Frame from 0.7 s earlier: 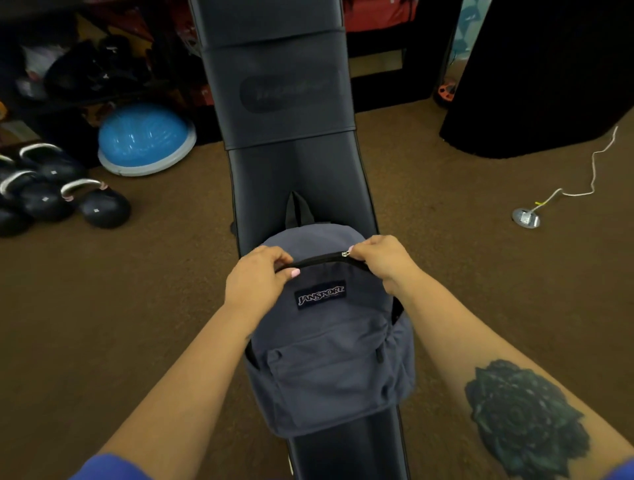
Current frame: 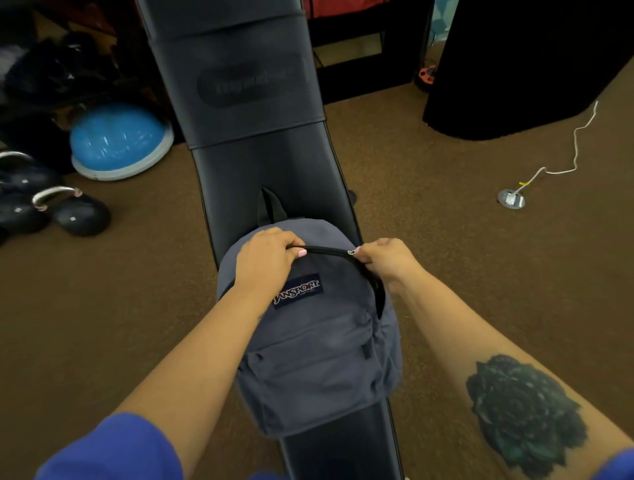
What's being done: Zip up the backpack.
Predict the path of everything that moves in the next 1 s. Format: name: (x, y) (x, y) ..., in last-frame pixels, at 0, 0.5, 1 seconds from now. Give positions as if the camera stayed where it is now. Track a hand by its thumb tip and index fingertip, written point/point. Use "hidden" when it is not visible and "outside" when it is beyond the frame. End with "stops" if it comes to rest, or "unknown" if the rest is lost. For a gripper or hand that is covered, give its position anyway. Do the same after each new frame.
left hand: (302, 247)/(303, 245) (350, 251)/(349, 245) (345, 244)/(345, 244)
right hand: (354, 254)/(354, 255) (365, 259)/(366, 261) (385, 287)/(383, 289)

